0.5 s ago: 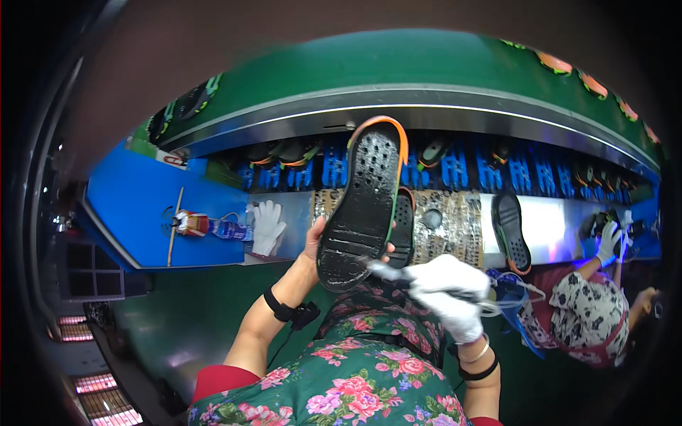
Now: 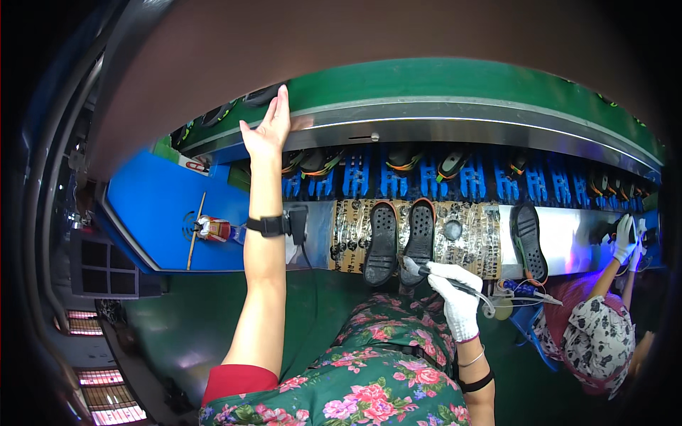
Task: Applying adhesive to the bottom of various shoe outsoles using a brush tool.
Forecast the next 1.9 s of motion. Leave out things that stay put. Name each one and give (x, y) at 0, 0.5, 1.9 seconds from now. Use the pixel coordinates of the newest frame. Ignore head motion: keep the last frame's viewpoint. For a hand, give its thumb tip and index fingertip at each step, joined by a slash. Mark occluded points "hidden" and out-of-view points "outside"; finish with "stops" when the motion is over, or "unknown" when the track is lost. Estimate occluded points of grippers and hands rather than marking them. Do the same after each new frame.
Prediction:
adhesive brush with tube: (442, 279) (485, 276) (500, 265)
left hand: (244, 119)/(278, 93) (458, 77)/(455, 77) (405, 202)/(418, 200)
right hand: (435, 279)/(436, 267) (488, 279)/(490, 268) (509, 275)/(506, 259)

